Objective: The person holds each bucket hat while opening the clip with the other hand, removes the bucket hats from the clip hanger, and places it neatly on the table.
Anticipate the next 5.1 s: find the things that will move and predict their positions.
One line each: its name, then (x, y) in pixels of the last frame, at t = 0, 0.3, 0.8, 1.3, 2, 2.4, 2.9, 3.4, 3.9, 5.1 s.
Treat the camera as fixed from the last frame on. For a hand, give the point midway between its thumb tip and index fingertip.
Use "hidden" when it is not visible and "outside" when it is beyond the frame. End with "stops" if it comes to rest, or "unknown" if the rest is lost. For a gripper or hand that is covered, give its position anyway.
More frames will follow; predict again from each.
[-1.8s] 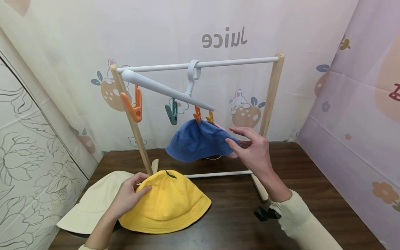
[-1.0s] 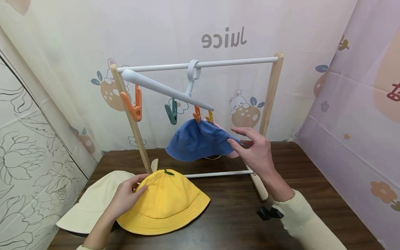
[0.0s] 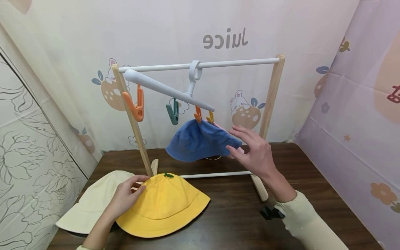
left hand: (153, 184) (152, 183) (151, 180) (150, 175) (152, 169) (153, 167) (156, 164) (158, 161) (160, 157) (169, 145)

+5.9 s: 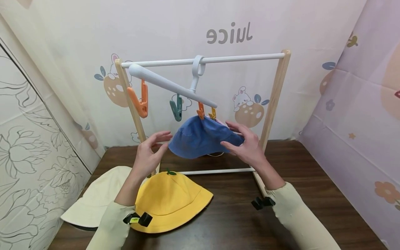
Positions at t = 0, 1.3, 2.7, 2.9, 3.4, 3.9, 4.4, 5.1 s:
left hand: (174, 138) (178, 134) (187, 125) (188, 124) (190, 121) (192, 117) (195, 111) (197, 108)
right hand: (231, 132) (222, 135) (219, 132) stops

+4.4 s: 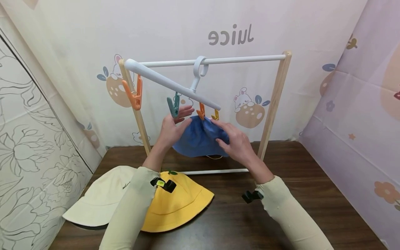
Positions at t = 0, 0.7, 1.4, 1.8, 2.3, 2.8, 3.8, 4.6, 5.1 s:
left hand: (197, 112) (199, 108) (202, 105) (205, 106) stops

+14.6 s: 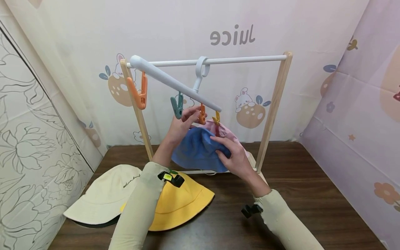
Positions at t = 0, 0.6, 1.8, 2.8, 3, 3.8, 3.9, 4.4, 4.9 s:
blue bucket hat: (201, 150) (201, 151) (202, 153) (205, 156) (205, 157) (209, 162) (209, 162) (210, 167) (211, 171)
left hand: (206, 110) (207, 114) (205, 122) (202, 124) (200, 125) (196, 128) (196, 129) (194, 132) (192, 133)
right hand: (220, 145) (221, 145) (223, 148) (228, 151) (229, 152) (234, 158) (235, 158) (237, 163) (240, 166)

